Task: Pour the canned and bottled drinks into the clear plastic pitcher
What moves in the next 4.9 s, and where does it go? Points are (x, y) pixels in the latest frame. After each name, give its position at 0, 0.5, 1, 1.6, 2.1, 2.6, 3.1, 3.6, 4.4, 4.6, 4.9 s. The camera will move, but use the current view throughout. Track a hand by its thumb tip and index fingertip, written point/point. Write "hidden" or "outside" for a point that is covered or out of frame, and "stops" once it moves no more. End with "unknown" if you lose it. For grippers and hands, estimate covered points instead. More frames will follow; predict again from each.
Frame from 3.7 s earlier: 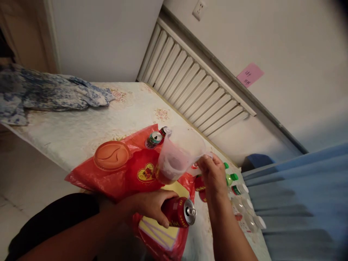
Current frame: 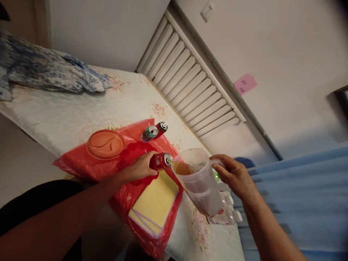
clear plastic pitcher: (197, 181) (198, 181) (198, 182) (198, 182) (198, 182) (196, 182) (192, 176) (167, 154) (160, 153) (159, 153) (162, 151)
red can with silver top: (162, 162) (161, 161) (161, 162) (161, 162) (161, 162) (161, 163) (158, 156) (142, 137) (133, 140) (126, 149) (141, 180)
left hand: (157, 172)/(160, 157) (157, 173)/(160, 157) (156, 173)/(159, 157) (156, 172)/(159, 158) (156, 173)/(159, 158) (156, 173)/(159, 158) (155, 165)/(157, 151) (146, 146)/(139, 133) (139, 150)/(129, 136) (134, 159)/(121, 143) (146, 194)/(138, 170)
right hand: (212, 165)/(209, 162) (212, 164)/(209, 162) (212, 164)/(209, 162) (212, 164)/(209, 162) (212, 164)/(209, 162) (211, 166)/(208, 163) (223, 162)/(218, 163) (203, 153)/(203, 163) (184, 160)/(179, 161) (185, 161)/(177, 161) (177, 187)/(179, 175)

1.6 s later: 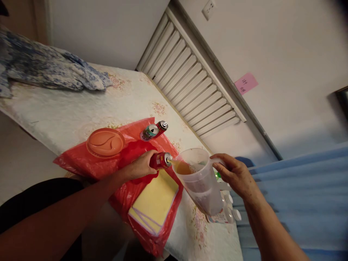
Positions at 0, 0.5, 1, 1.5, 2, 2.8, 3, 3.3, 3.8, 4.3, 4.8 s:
clear plastic pitcher: (198, 181) (198, 181) (196, 181) (192, 175) (167, 153) (160, 151) (159, 151) (162, 150) stops
red can with silver top: (161, 161) (161, 161) (161, 162) (158, 155) (142, 136) (133, 139) (127, 147) (142, 179) (179, 221) (194, 221) (206, 208)
left hand: (157, 171)/(159, 157) (156, 171)/(159, 157) (157, 171)/(159, 157) (155, 164)/(157, 150) (146, 145)/(139, 132) (139, 148)/(129, 135) (134, 157)/(122, 142) (146, 193)/(138, 168) (180, 238)/(177, 205) (170, 210)/(174, 195) (164, 193)/(166, 189)
right hand: (213, 163)/(210, 161) (213, 163)/(209, 161) (212, 165)/(209, 162) (223, 161)/(219, 162) (203, 153)/(203, 162) (185, 159)/(179, 160) (185, 160)/(178, 160) (177, 185)/(179, 174) (177, 238)/(180, 211) (193, 230)/(194, 217) (205, 210)/(207, 206)

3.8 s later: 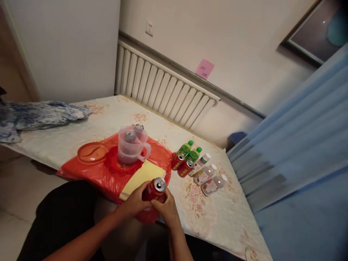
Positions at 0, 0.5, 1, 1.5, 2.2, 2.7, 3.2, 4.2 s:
red can with silver top: (154, 191) (178, 192) (194, 181) (195, 176) (196, 175) (196, 175) (196, 174) (191, 174)
left hand: (156, 202)/(156, 182) (154, 189)/(157, 178) (150, 180)/(153, 177) stops
right hand: (152, 202)/(155, 184) (174, 198)/(177, 190) (190, 183)/(194, 181) (190, 178)/(196, 176) (190, 180)/(194, 178) (191, 180)/(194, 178) (191, 179)/(195, 178) (192, 185)/(194, 185)

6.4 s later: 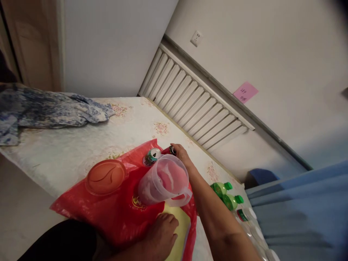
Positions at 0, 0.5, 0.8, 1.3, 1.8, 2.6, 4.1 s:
clear plastic pitcher: (163, 181) (163, 181) (163, 181) (163, 181) (163, 181) (163, 182) (216, 233)
red can with black top band: (169, 152) (205, 197) (195, 230) (186, 239) (182, 241) (175, 241) (169, 192)
left hand: (174, 237)/(180, 233) (179, 240)/(181, 207) (182, 252)/(186, 213) outside/(187, 228) outside/(185, 228) outside/(176, 233) (162, 208)/(169, 183)
right hand: (168, 156)/(168, 145) (209, 204)/(209, 181) (205, 243)/(206, 211) (190, 253)/(195, 218) (200, 240)/(199, 214) (188, 189)/(184, 203) (245, 214)/(239, 205)

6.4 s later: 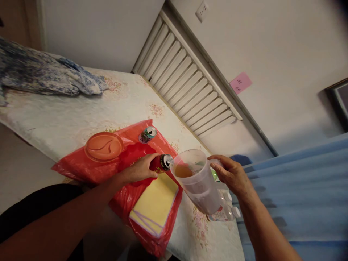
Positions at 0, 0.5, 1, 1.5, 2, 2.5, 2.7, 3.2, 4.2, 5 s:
clear plastic pitcher: (196, 181) (196, 181) (197, 181) (199, 181) (200, 182) (200, 182) (200, 182) (200, 182) (199, 183) (191, 175)
right hand: (210, 163)/(207, 162) (209, 163)/(207, 161) (211, 162)/(208, 161) (211, 163)/(209, 161) (212, 163)/(210, 161) (212, 163)/(210, 162) (212, 163)/(210, 162) (211, 163)/(210, 162) (211, 164)/(209, 162) (217, 163)/(213, 164)

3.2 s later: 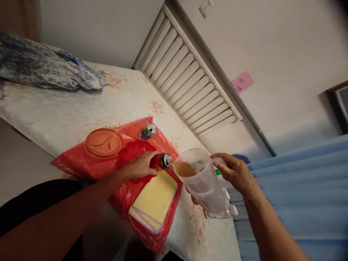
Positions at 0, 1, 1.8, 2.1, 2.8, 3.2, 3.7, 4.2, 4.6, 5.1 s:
clear plastic pitcher: (200, 181) (200, 181) (191, 173) (187, 160) (159, 148) (158, 151) (162, 151) stops
red can with black top band: (161, 162) (161, 163) (158, 157) (150, 145) (137, 134) (133, 136) (131, 165) (171, 211) (182, 226) (200, 222)
left hand: (156, 171)/(161, 157) (156, 172)/(161, 158) (154, 167)/(160, 152) (151, 155)/(150, 139) (140, 143)/(132, 127) (138, 145)/(130, 129) (137, 177)/(128, 155) (171, 224)/(168, 195) (182, 247)/(184, 211) (168, 193)/(167, 186)
right hand: (212, 162)/(210, 160) (211, 162)/(209, 161) (217, 162)/(213, 163) (218, 155)/(217, 165) (185, 152)/(182, 158) (183, 157)/(178, 161) (187, 162)/(180, 158) (169, 231)/(175, 199) (180, 238)/(184, 212) (200, 227)/(203, 215)

